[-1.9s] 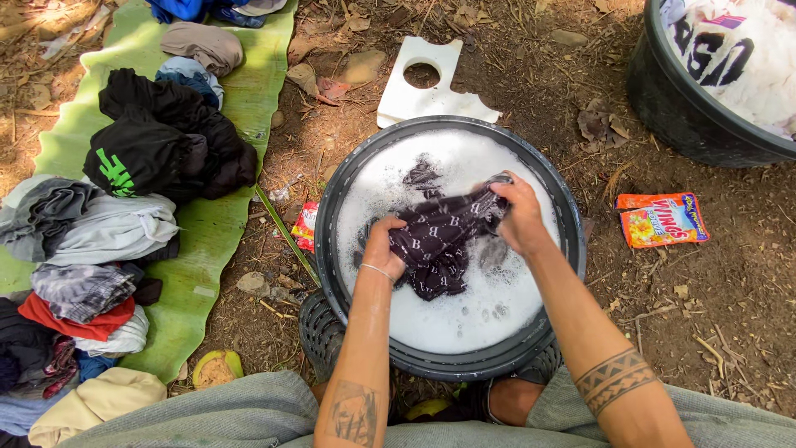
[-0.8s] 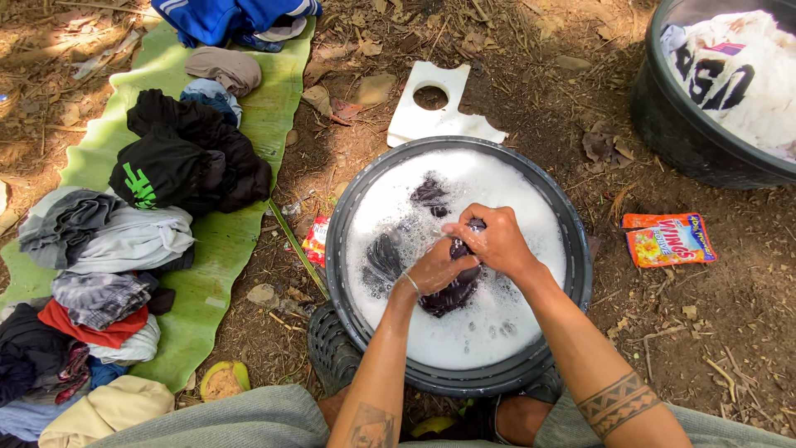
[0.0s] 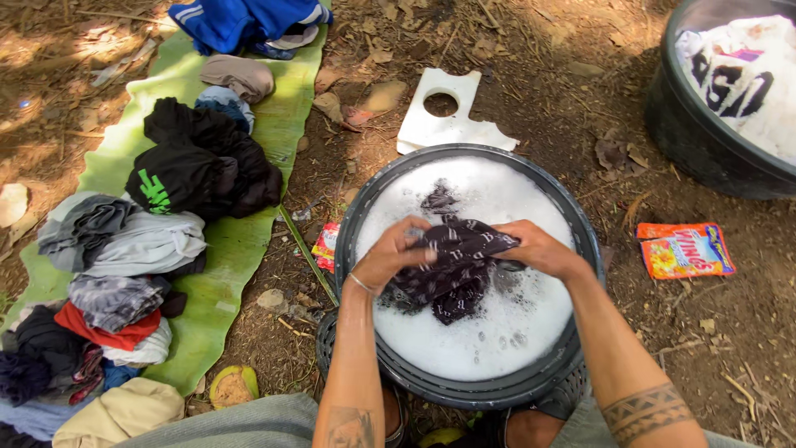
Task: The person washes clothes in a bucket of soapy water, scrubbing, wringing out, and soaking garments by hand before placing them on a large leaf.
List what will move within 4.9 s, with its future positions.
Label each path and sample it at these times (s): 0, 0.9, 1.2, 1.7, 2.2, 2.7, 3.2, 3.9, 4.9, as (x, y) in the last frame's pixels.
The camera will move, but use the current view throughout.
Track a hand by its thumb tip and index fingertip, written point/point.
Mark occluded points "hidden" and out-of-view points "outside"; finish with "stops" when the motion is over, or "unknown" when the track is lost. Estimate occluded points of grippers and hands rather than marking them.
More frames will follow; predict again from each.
dark garment with white letter pattern: (456, 261) (476, 281) (465, 316) (466, 319) (473, 300) (458, 262) (471, 259) (473, 294) (470, 260)
left hand: (438, 256)/(438, 235) (458, 271)/(459, 252) (439, 260)/(451, 248) (457, 246)/(463, 249) (492, 253)/(487, 244) (440, 217)/(450, 224) (410, 217)/(434, 220) (470, 255)/(460, 251) (408, 244)/(407, 241)
right hand: (487, 259)/(474, 248) (400, 327)/(420, 324) (418, 282)/(431, 294) (441, 274)/(452, 282) (483, 216)/(491, 230) (468, 290)/(465, 276) (518, 205)/(499, 206) (485, 224)/(492, 241) (543, 217)/(531, 206)

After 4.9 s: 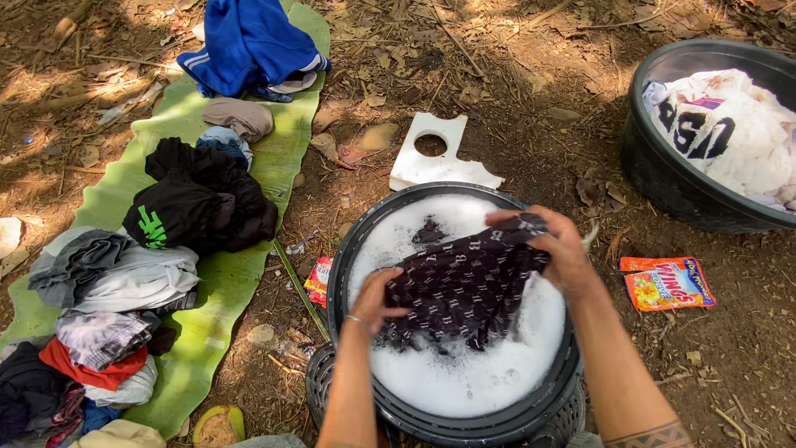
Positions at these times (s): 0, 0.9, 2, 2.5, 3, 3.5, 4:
dark garment with white letter pattern: (460, 286) (457, 321) (466, 339) (472, 319) (436, 280) (468, 290) (456, 324)
left hand: (400, 270)/(400, 268) (464, 297)/(458, 283) (440, 277)/(453, 279) (478, 286)/(471, 289) (368, 236)/(386, 235) (441, 282)/(452, 283) (462, 292)/(458, 270)
right hand: (528, 245)/(516, 234) (455, 242)/(467, 258) (437, 294)/(446, 299) (472, 234)/(471, 252) (488, 261)/(484, 265) (407, 314)/(425, 317) (459, 243)/(462, 260)

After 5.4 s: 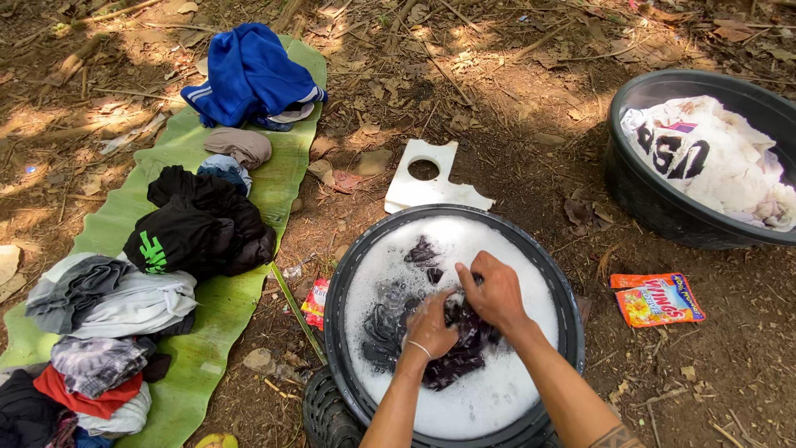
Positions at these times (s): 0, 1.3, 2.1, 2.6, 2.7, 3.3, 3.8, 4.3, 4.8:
dark garment with white letter pattern: (460, 339) (461, 335) (441, 311) (464, 324) (458, 326) (458, 338) (419, 302) (426, 329) (424, 336)
left hand: (457, 318)/(449, 289) (441, 308)/(451, 311) (401, 259)/(408, 272) (419, 300)/(436, 295) (423, 309)/(440, 316) (472, 309)/(461, 315) (379, 251)/(391, 248) (418, 288)/(441, 293) (432, 295)/(414, 289)
right hand: (452, 268)/(467, 281) (405, 335)/(411, 329) (470, 304)/(483, 303) (402, 333)/(415, 322) (388, 351)/(399, 350) (452, 260)/(449, 265) (473, 322)/(471, 316) (400, 328)/(415, 322) (427, 282)/(440, 299)

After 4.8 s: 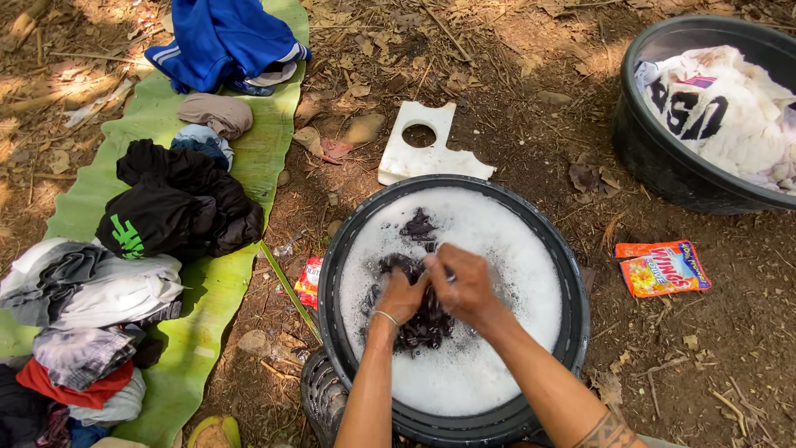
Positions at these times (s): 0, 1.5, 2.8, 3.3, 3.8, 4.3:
dark garment with white letter pattern: (425, 316) (420, 304) (413, 288) (416, 289) (413, 296) (407, 300)
left hand: (433, 272)/(414, 265) (431, 273)/(449, 289) (390, 239)/(386, 235) (392, 234)/(393, 232) (397, 251)/(395, 252) (399, 255)/(396, 256)
right hand: (428, 262)/(442, 279) (439, 253)/(448, 275) (461, 312)/(456, 289) (410, 404)/(393, 384) (494, 271)/(488, 259) (471, 269)/(469, 257)

